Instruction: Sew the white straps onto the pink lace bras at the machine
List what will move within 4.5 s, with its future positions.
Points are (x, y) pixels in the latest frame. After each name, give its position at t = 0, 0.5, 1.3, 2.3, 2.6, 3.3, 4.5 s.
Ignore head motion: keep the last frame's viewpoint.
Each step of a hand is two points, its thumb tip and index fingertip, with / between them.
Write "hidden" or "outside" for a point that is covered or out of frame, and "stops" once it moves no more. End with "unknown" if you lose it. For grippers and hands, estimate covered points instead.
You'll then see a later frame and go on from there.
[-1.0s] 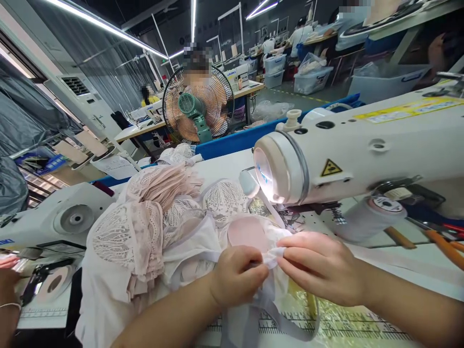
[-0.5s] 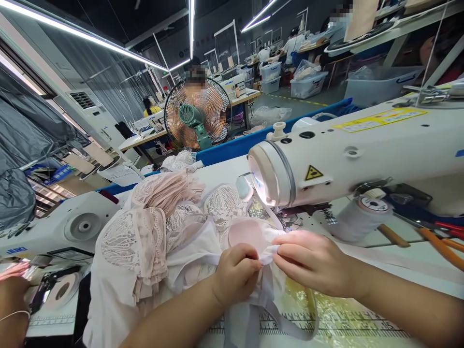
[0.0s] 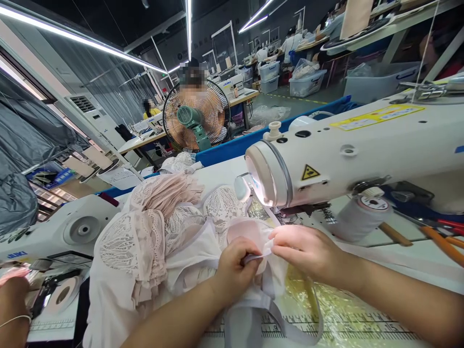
pink lace bra with padded cup: (246, 235) (245, 233) (243, 235) (235, 238) (235, 238) (234, 240) (239, 233)
white bra strap: (261, 255) (260, 246) (257, 249) (249, 257) (247, 260) (253, 258) (261, 248)
left hand: (258, 257)/(262, 259) (262, 248)/(259, 253) (265, 251)/(260, 257) (265, 259)/(259, 264) (263, 260)/(256, 265) (263, 260)/(257, 264) (258, 249)/(257, 253)

